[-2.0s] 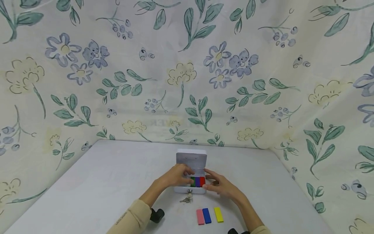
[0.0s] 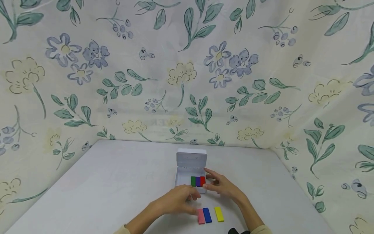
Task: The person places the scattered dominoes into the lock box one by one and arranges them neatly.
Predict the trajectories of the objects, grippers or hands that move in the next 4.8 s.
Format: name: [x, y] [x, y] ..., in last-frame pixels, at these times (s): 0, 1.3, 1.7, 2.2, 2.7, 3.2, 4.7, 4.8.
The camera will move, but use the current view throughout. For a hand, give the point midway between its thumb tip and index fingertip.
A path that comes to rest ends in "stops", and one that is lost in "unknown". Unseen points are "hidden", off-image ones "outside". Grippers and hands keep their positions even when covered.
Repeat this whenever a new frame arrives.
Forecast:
pink domino: [201, 216] [201, 216] [201, 216] [200, 216] [200, 215] [199, 212] [190, 183] [189, 182]
left hand: [196, 207] [197, 219] [197, 218] [197, 218] [197, 218] [197, 215] [186, 184] [185, 183]

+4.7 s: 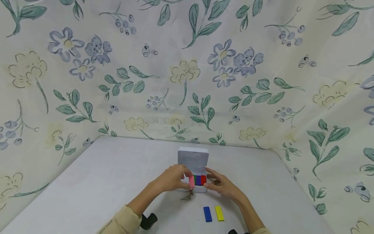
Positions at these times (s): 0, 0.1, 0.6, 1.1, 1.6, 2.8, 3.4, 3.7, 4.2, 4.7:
pink domino: [192, 182] [191, 181] [188, 176] [188, 174] [189, 175] [190, 179] stops
left hand: [188, 183] [186, 182] [184, 178] [185, 176] [185, 176] [186, 179] [186, 180] [186, 180] [186, 179] [190, 179]

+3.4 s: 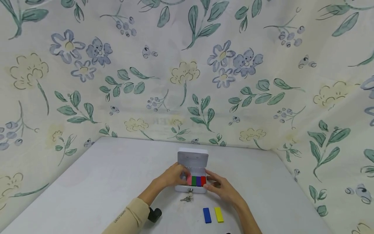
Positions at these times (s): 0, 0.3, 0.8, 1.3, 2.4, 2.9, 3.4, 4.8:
left hand: [186, 181] [186, 181] [186, 180] [190, 179] [198, 197] [200, 208] [200, 212] [204, 217]

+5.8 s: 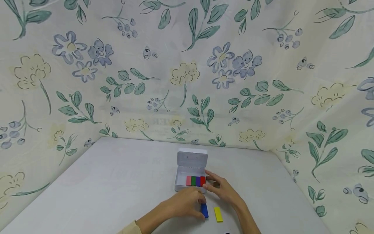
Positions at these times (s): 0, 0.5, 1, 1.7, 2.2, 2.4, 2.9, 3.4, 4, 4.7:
blue domino: [205, 211] [203, 207] [197, 200] [190, 188] [188, 184] [187, 182] [186, 178] [184, 177] [184, 180] [184, 181]
left hand: [202, 212] [200, 209] [194, 202] [187, 189] [184, 185] [183, 183] [183, 179] [180, 178] stops

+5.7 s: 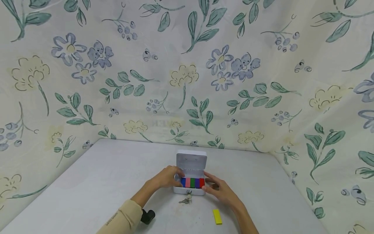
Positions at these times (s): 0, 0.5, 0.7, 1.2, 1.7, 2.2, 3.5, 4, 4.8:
left hand: [180, 182] [179, 181] [181, 181] [186, 183] [193, 189] [200, 197] [211, 212] [213, 217] [213, 218]

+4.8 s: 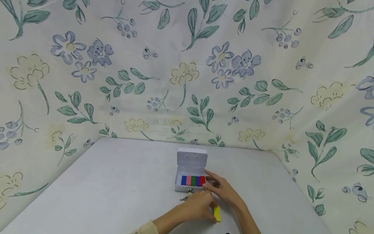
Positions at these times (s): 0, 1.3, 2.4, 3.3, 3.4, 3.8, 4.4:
yellow domino: [217, 213] [213, 213] [201, 196] [187, 180] [186, 179] [184, 176] [182, 175]
left hand: [214, 215] [209, 215] [198, 198] [183, 182] [182, 181] [181, 178] [179, 177]

